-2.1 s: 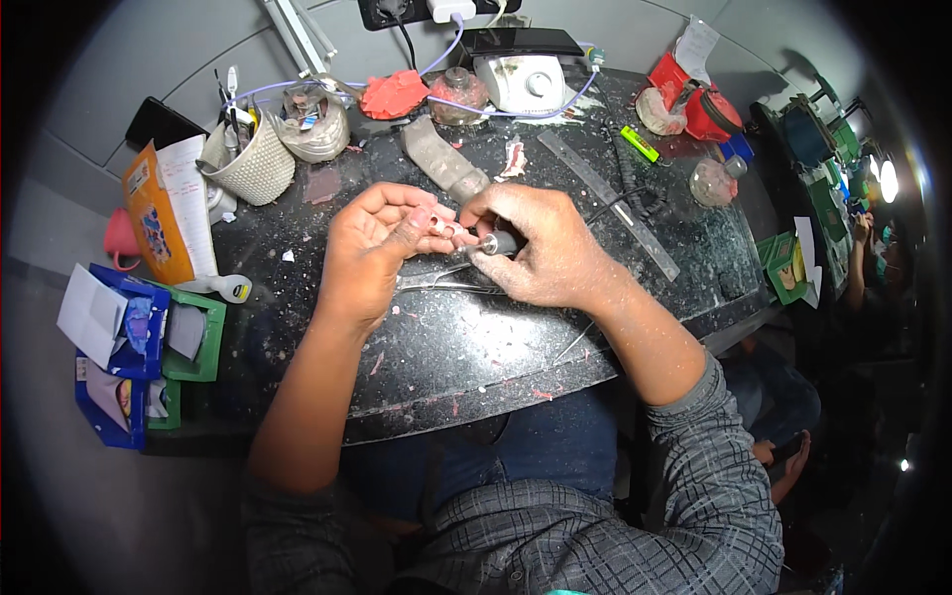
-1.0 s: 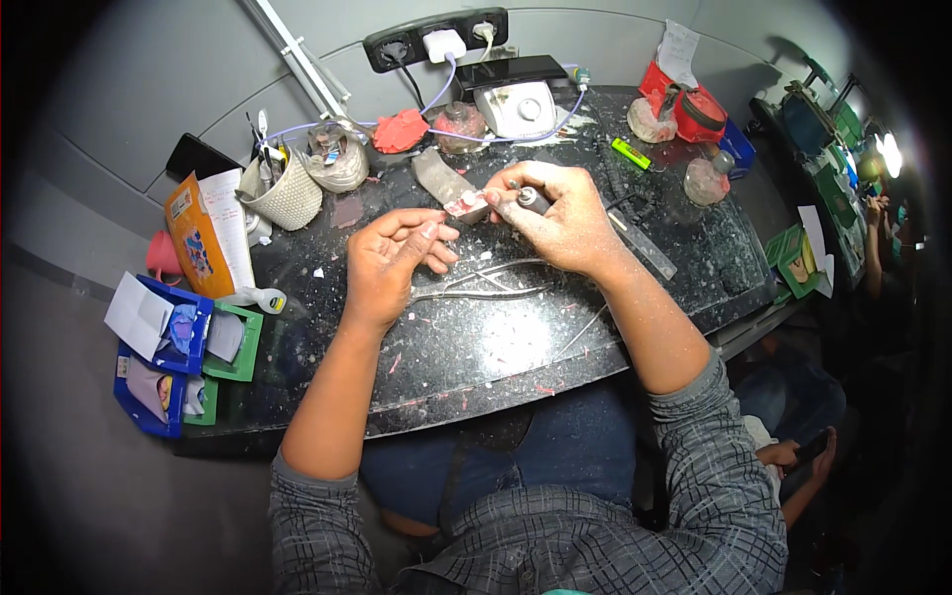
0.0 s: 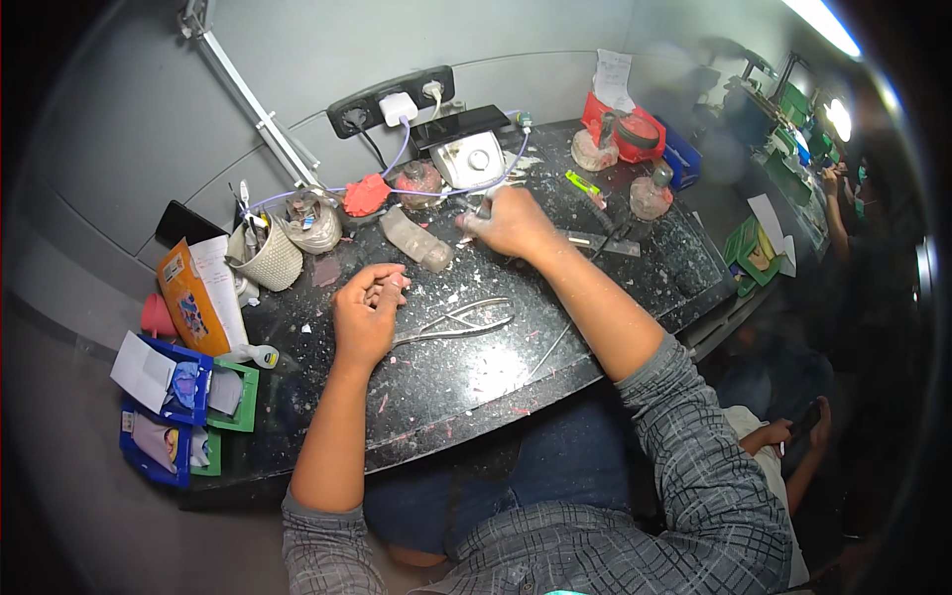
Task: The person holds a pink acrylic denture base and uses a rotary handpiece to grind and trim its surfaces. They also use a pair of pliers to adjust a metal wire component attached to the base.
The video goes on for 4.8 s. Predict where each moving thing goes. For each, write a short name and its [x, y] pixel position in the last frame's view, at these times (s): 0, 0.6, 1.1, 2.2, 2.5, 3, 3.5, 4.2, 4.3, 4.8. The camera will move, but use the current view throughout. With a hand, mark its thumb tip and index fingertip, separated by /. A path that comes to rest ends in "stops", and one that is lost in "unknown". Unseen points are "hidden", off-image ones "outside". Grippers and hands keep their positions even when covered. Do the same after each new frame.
dark grey rotary handpiece: [491, 208] [442, 221] [444, 241] [442, 244] [447, 249] [445, 247] [443, 244] [438, 262] [437, 265] [436, 270]
pink and white acrylic denture base: [464, 226] [401, 246] [396, 259] [388, 267] [393, 266] [389, 274] [390, 273] [394, 285] [396, 287] [400, 290]
left hand: [398, 276]/[400, 267] [399, 259]/[396, 238] [399, 259]/[403, 247] [391, 260]/[390, 256] [395, 262]/[389, 266] [401, 269]/[399, 274] [376, 261]/[396, 272] [388, 259]/[396, 272] [391, 261]/[396, 277] [391, 262]/[402, 276]
right hand: [464, 224]/[489, 215] [414, 252]/[404, 226] [425, 252]/[411, 238] [417, 260]/[428, 252] [418, 274]/[425, 260] [415, 267]/[424, 272] [416, 269]/[427, 273] [412, 326]/[448, 272] stops

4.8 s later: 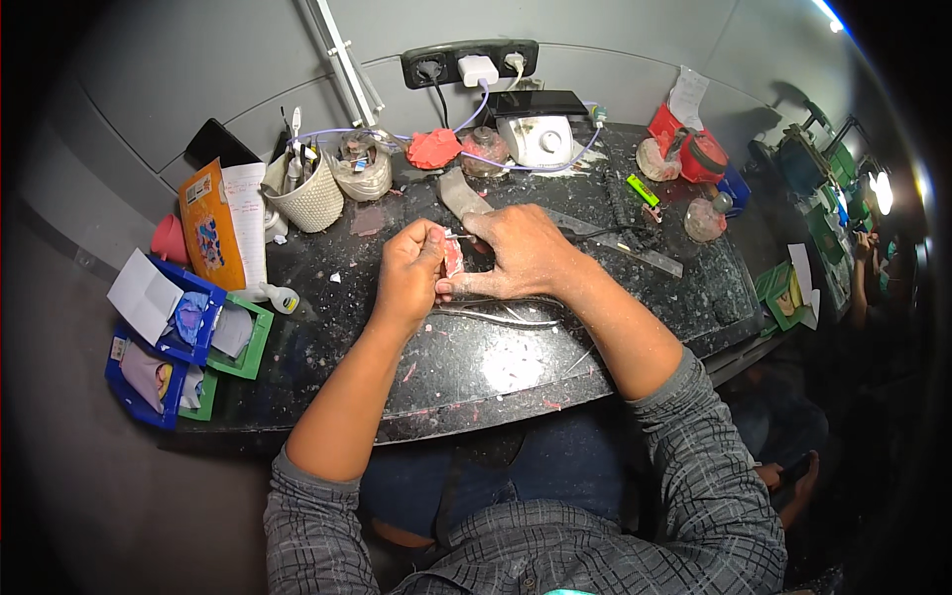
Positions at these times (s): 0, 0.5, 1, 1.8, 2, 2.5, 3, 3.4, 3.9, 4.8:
dark grey rotary handpiece: [485, 242] [482, 246] [481, 246] [479, 248] [480, 248] [478, 249] [479, 249] [493, 219] [505, 240] [540, 227]
pink and white acrylic denture base: [452, 256] [449, 253] [448, 254] [446, 255] [449, 254] [448, 253] [448, 253] [414, 224] [425, 219] [436, 213]
left hand: [438, 225]/[447, 243] [435, 224]/[446, 245] [434, 224]/[443, 244] [432, 225]/[443, 246] [437, 223]/[444, 242] [434, 223]/[444, 247] [434, 223]/[443, 243] [397, 210]/[409, 223] [402, 208]/[411, 220] [421, 208]/[426, 212]
right hand: [448, 295]/[490, 247] [443, 296]/[487, 253] [442, 293]/[484, 252] [444, 294]/[480, 253] [446, 292]/[482, 250] [442, 294]/[483, 254] [442, 292]/[482, 255] [485, 233]/[491, 220] [485, 243]/[495, 242] [460, 208]/[457, 196]

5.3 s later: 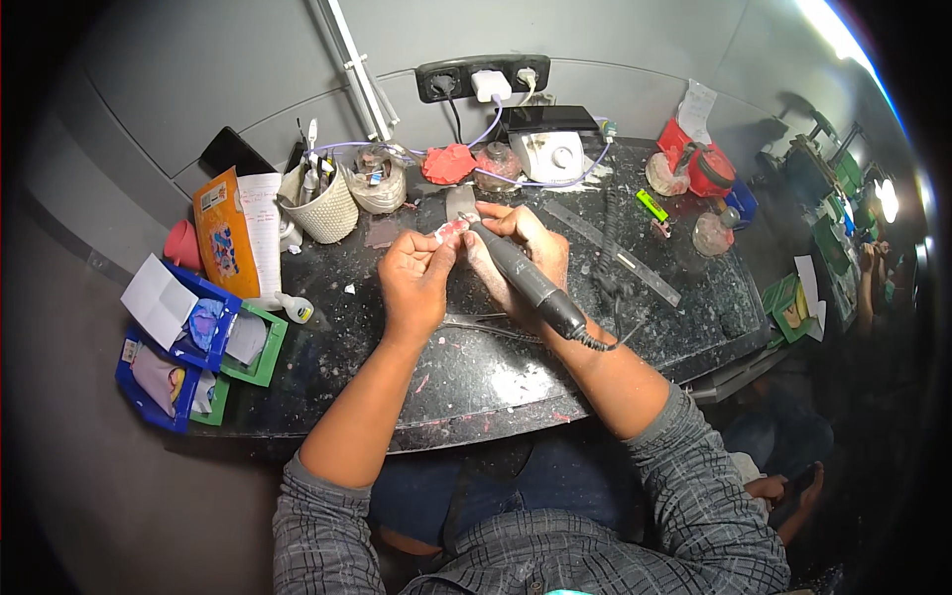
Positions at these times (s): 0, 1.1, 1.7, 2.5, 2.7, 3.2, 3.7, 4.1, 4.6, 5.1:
right hand: [466, 243]/[491, 235] [457, 252]/[472, 240] [454, 257]/[471, 245] [455, 265]/[474, 247] [457, 262]/[477, 247] [452, 266]/[473, 250] [455, 265]/[474, 245] [453, 266]/[474, 251] [455, 263]/[473, 247] [458, 258]/[477, 241]

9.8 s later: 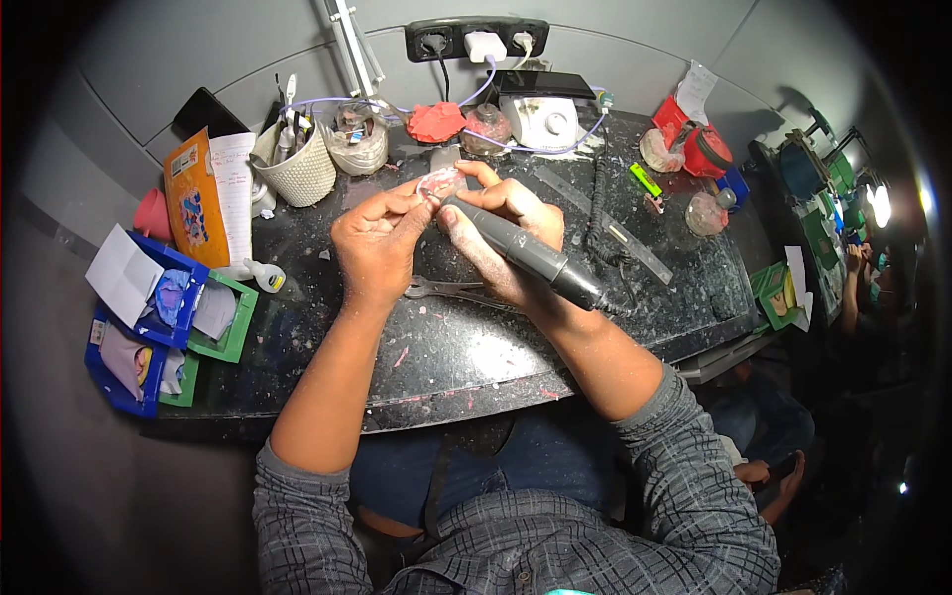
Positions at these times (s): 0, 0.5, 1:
right hand: [445, 225]/[462, 208] [451, 224]/[468, 208] [457, 212]/[480, 199]

